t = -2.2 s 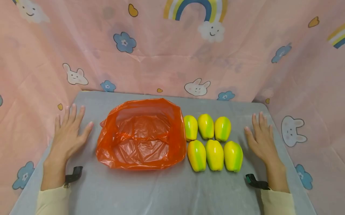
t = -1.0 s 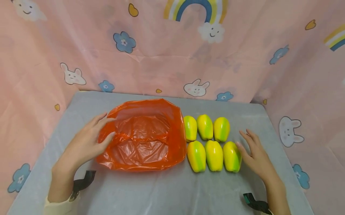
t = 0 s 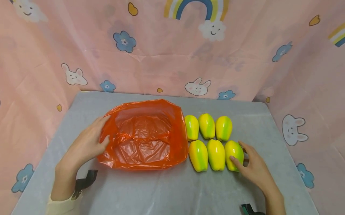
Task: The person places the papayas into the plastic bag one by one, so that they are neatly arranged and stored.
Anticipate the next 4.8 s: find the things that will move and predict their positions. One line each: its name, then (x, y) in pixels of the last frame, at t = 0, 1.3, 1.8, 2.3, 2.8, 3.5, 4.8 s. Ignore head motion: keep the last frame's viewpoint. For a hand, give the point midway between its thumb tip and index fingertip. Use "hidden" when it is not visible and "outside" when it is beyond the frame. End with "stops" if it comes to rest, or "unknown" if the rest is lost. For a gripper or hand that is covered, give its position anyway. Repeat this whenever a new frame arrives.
yellow-green papaya: (234, 156) (231, 141) (214, 133) (196, 126) (171, 125) (151, 125) (126, 128)
right hand: (238, 148) (236, 136) (219, 128) (201, 121) (177, 120) (155, 119) (130, 120)

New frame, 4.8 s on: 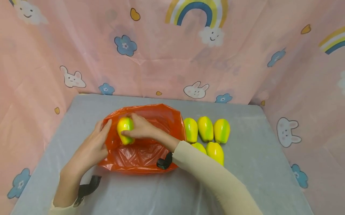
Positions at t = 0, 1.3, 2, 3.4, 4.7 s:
right hand: (130, 123) (128, 125) (133, 126) (197, 136) (219, 146)

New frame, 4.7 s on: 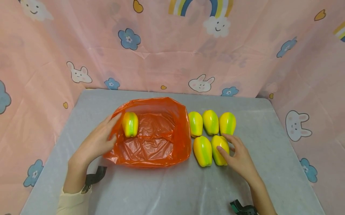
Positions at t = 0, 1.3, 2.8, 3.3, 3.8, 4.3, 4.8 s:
yellow-green papaya: (220, 150) (221, 150) (221, 141) (216, 138) (212, 134) (205, 130) (197, 127)
right hand: (224, 140) (224, 141) (226, 134) (222, 130) (217, 127) (210, 124) (202, 121)

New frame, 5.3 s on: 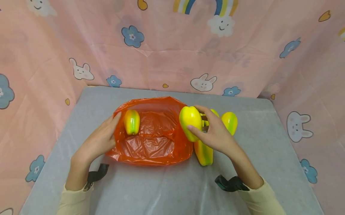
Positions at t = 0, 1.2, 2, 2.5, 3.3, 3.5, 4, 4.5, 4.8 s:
yellow-green papaya: (191, 124) (166, 118) (150, 120) (147, 120) stops
right hand: (195, 117) (170, 111) (152, 115) (150, 114) (151, 111) (151, 112) (151, 114) stops

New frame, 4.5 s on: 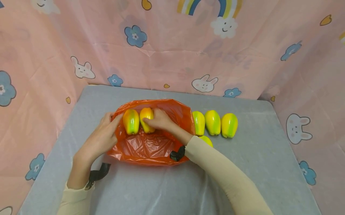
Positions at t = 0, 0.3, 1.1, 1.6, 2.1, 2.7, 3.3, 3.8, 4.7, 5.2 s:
right hand: (152, 115) (152, 115) (154, 115) (157, 117) (166, 120) (176, 124) (188, 127) (198, 129) (210, 136) (210, 140)

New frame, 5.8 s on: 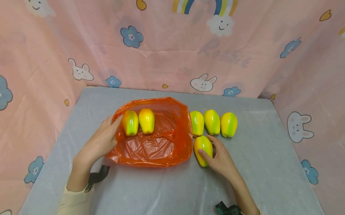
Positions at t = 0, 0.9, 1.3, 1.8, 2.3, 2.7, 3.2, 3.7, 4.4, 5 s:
yellow-green papaya: (203, 150) (204, 151) (205, 151) (204, 149) (204, 145) (205, 141) (203, 134) (198, 127) (179, 121) (160, 118)
right hand: (207, 142) (209, 143) (208, 142) (208, 141) (209, 137) (210, 133) (209, 127) (203, 121) (186, 113) (166, 110)

